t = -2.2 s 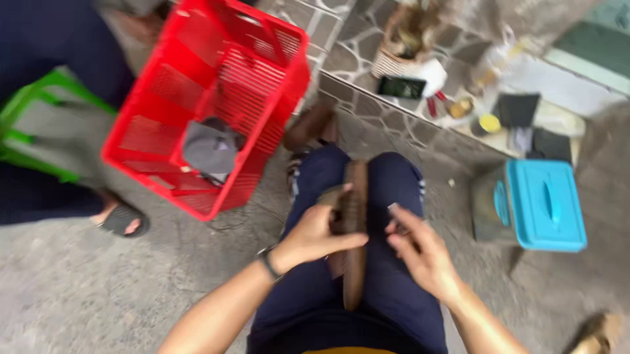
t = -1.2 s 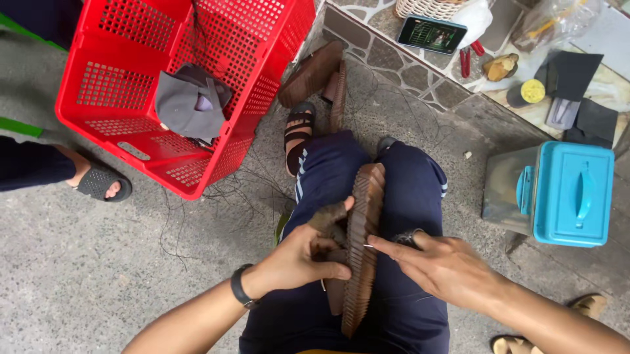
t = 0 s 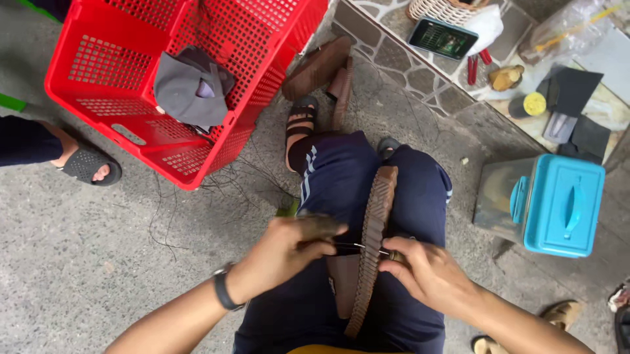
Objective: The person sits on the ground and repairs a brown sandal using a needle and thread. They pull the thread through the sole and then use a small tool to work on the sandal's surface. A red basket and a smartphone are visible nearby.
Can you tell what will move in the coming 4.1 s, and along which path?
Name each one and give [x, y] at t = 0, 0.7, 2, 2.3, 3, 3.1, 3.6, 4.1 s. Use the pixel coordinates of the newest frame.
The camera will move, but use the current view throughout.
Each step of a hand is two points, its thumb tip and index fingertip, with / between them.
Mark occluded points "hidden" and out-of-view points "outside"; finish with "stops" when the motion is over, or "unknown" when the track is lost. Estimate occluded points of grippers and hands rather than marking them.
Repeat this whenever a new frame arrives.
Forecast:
brown sandal: [368, 252] [368, 252] [374, 255] [378, 260] [404, 287] [409, 288] [402, 287] [387, 279]
stitching awl with wooden handle: [396, 256] [398, 247] [433, 259] [429, 252] [508, 289] [467, 275] [439, 326] [440, 326]
left hand: [337, 256]/[348, 233] [352, 246]/[353, 238] [378, 275]/[371, 238] [383, 273]/[387, 238] [418, 320]/[413, 267] [421, 329]/[416, 276] [416, 323]/[405, 269] [387, 298]/[384, 251]
right hand: [383, 275]/[393, 247] [382, 273]/[386, 248] [423, 278]/[416, 245] [428, 246]/[414, 255] [485, 309]/[481, 293] [438, 293]/[439, 279] [417, 323]/[406, 312] [416, 328]/[408, 309]

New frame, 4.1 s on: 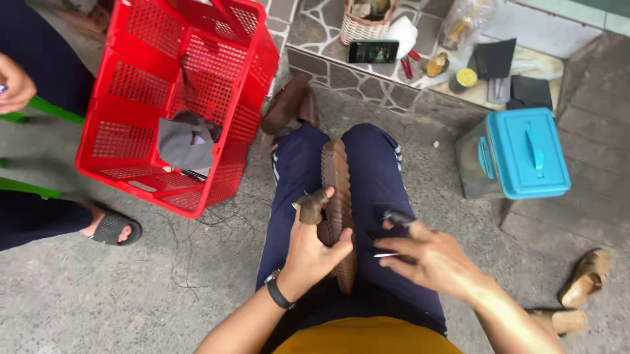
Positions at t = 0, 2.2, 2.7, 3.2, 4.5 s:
brown sandal: [338, 216] [321, 263] [333, 264] stops
stitching awl with wooden handle: [406, 257] hidden [376, 199] [371, 171] [365, 175]
left hand: [347, 237]/[330, 197] [350, 248]/[368, 233] [360, 206]/[366, 184] [360, 197]/[362, 195] [353, 192]/[352, 189]

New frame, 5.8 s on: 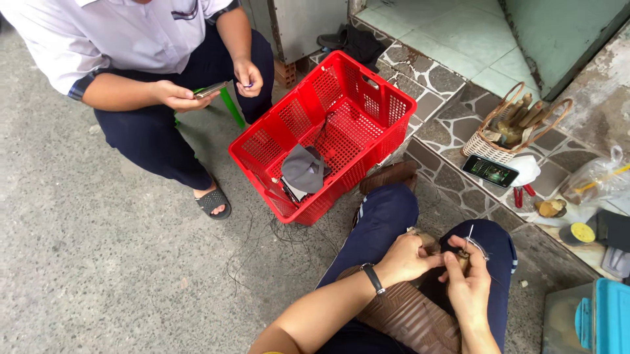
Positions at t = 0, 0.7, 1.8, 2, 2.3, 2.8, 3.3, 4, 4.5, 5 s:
left hand: [446, 262]/[428, 266] [439, 259]/[437, 260] [443, 265]/[439, 261] [437, 267]/[433, 265] [442, 264]/[439, 261] stops

